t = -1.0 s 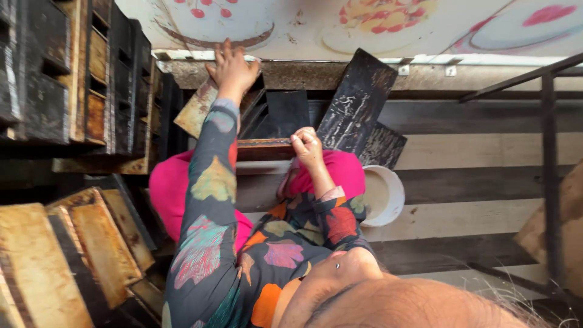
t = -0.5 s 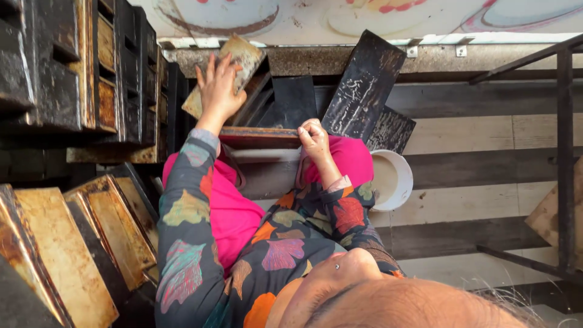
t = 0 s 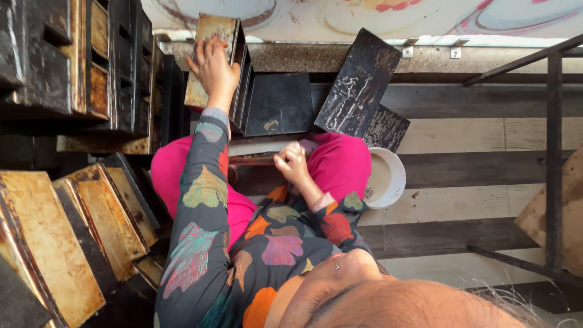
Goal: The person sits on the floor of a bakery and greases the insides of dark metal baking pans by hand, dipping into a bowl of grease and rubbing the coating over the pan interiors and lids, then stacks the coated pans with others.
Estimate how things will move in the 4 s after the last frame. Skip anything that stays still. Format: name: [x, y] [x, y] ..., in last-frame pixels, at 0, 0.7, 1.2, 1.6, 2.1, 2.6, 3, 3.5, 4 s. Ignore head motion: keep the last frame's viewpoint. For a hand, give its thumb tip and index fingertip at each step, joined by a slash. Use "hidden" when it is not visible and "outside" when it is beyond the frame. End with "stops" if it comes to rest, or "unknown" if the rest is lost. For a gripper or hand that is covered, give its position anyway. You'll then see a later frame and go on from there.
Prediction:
flat brown greasy pan lid: [255, 160] [253, 133] [239, 123] [78, 87] outside outside outside hidden hidden
left hand: [234, 64]/[225, 47] [226, 134]/[227, 122] [227, 135]/[215, 121] [28, 252]/outside outside outside [129, 194]/[129, 191] [201, 114]/[186, 95] [225, 109]/[203, 92]
right hand: [275, 155]/[283, 158] [266, 113]/[275, 117] [335, 87]/[333, 81] [332, 89]/[335, 83] [288, 100]/[291, 93] [271, 85]/[275, 77] [300, 82]/[305, 75] [301, 93]/[309, 87] [299, 94]/[307, 86]

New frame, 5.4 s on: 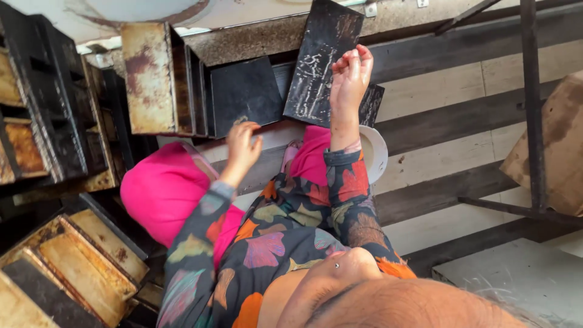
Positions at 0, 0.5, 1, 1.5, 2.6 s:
black rectangular lid with white streaks: [323, 62] [329, 59] [318, 56] [279, 83] [272, 85]
left hand: [259, 136]/[256, 128] [301, 111]/[302, 118] [275, 98]/[276, 103] [224, 104]/[229, 107] [167, 72]/[163, 68]
right hand: [354, 52]/[358, 46] [359, 48]/[361, 42] [357, 44]/[360, 37] [348, 42]/[351, 35] [331, 38]/[333, 31]

